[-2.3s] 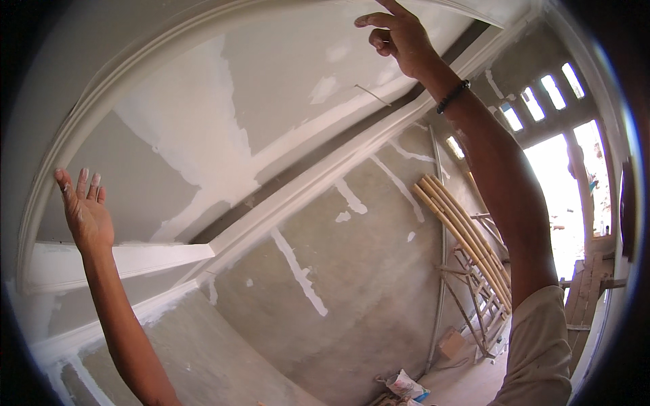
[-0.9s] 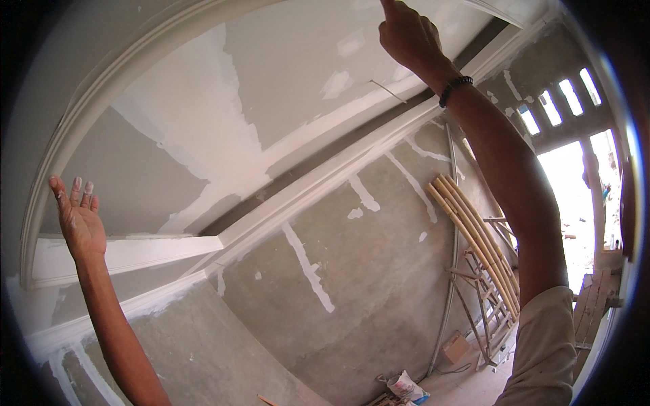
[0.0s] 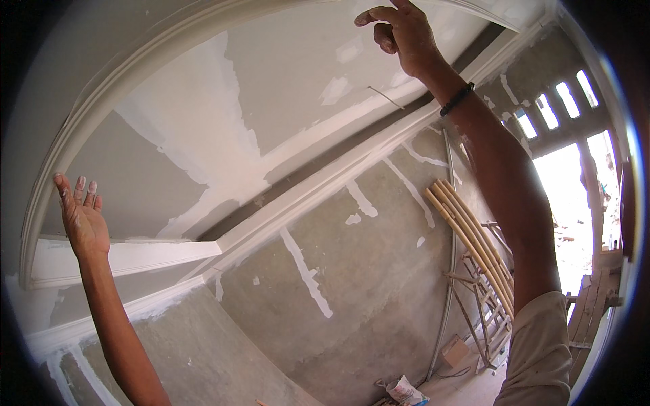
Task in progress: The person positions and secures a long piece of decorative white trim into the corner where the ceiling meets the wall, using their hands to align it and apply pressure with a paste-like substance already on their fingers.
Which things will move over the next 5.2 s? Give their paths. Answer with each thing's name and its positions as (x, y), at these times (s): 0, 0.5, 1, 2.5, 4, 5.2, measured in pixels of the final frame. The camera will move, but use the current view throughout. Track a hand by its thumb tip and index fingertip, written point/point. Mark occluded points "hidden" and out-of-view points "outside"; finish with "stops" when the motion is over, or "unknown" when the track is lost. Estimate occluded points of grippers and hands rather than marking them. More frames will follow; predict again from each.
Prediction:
long white decorative trim: (171, 41) (166, 44) (178, 37) (214, 17) (210, 20) (208, 17)
right hand: (376, 11)/outside (356, 18)/outside (362, 15)/outside (333, 37)/(345, 16) (333, 14)/(358, 2) (343, 37)/(350, 1)

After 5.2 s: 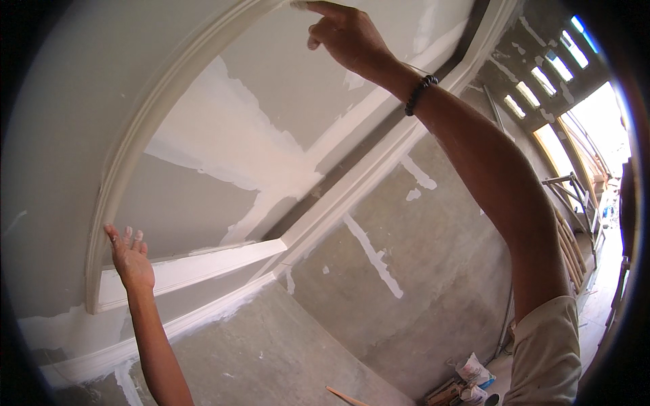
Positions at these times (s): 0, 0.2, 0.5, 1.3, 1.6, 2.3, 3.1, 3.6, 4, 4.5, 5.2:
long white decorative trim: (183, 63) (186, 60) (195, 54) (184, 61) (172, 70) (154, 103) (145, 129) (144, 131) (128, 156) (109, 199) (99, 246)
left hand: (105, 229)/(110, 226) (106, 229)/(109, 226) (105, 231)/(110, 227) (101, 229)/(115, 232) (101, 228)/(119, 232) (104, 223)/(120, 228) (107, 221)/(117, 220) (112, 221)/(126, 214) (116, 221)/(134, 213) (143, 274)/(148, 275) (158, 348)/(157, 350)
right hand: (317, 30)/outside (327, 18)/outside (318, 30)/(318, 0) (282, 21)/(282, 25) (259, 37)/(253, 34) (199, 98)/(212, 70) (185, 145)/(177, 122) (156, 108)/(173, 53) (123, 175)/(140, 122) (112, 248)/(118, 195) (102, 302)/(94, 267)

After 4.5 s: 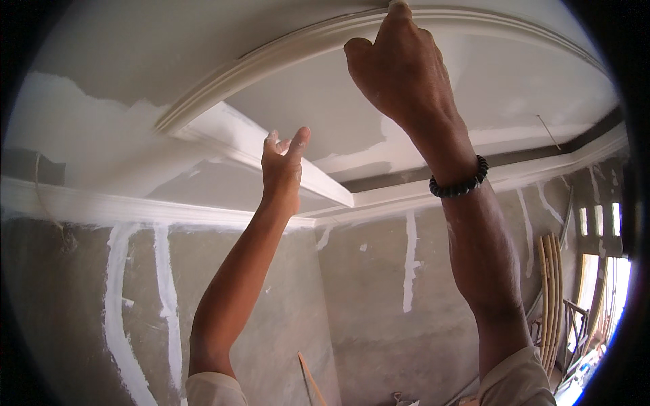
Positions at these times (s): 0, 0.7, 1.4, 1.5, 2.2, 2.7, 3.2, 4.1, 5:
long white decorative trim: (427, 18) (328, 39) hidden hidden hidden hidden hidden hidden hidden
left hand: (307, 125)/(273, 137) (222, 229)/(202, 230) (210, 389)/(202, 386) outside unknown
right hand: (369, 53)/(402, 24) (215, 117)/(237, 70) (197, 163)/(205, 132) (193, 163)/(202, 132) (177, 158)/(191, 125) (167, 168)/(192, 125) (174, 171)/(194, 135) (148, 175)/(176, 138) (153, 177)/(180, 141)

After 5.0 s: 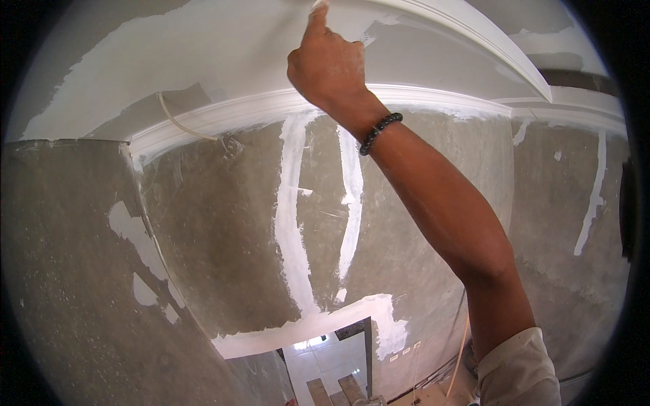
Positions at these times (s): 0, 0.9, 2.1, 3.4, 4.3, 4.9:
left hand: (290, 401)/(293, 398) (293, 400)/(295, 398) (295, 399)/(298, 405) (299, 397)/(303, 397) (301, 401)/(304, 399) (327, 403)/(326, 401)
right hand: (305, 50)/(328, 3) (304, 55)/(318, 5) (329, 33)/outside (338, 12)/outside (319, 47)/outside (361, 65)/(330, 34)

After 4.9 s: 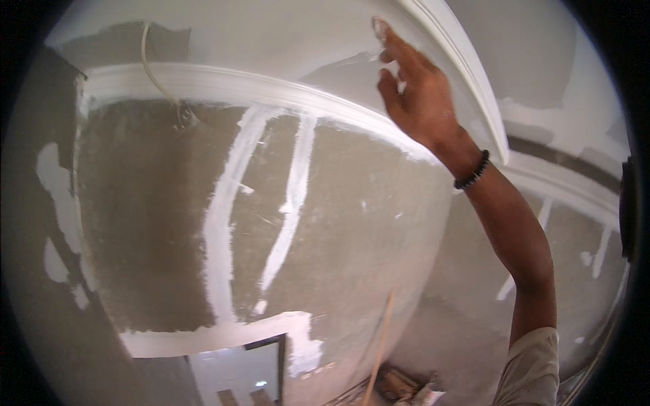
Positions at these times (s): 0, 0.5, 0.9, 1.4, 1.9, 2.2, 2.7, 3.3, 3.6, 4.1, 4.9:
left hand: outside (320, 402)/(318, 398) outside/(361, 401) outside outside outside outside outside outside outside outside
right hand: (385, 72)/(375, 29) outside outside outside outside outside outside outside outside outside outside

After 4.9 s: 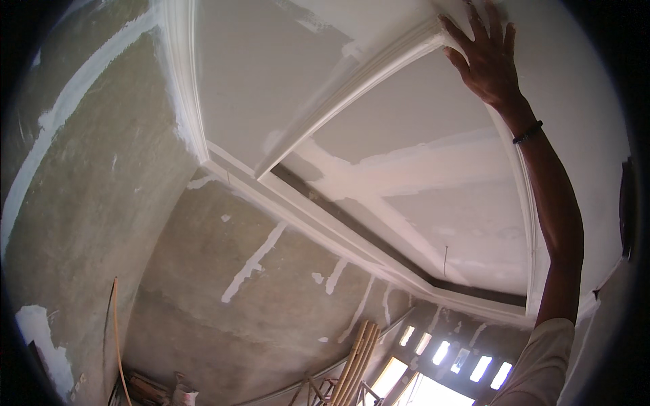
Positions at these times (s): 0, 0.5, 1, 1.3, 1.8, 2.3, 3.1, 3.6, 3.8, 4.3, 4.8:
right hand: (447, 43)/(441, 5) (469, 40)/(454, 10) (474, 25)/outside (483, 33)/(450, 0) (489, 52)/(464, 20) (475, 29)/(454, 1) (471, 21)/(464, 17) (468, 26)/(470, 22) (481, 29)/(472, 10) (478, 48)/(452, 16) (470, 35)/(453, 11)

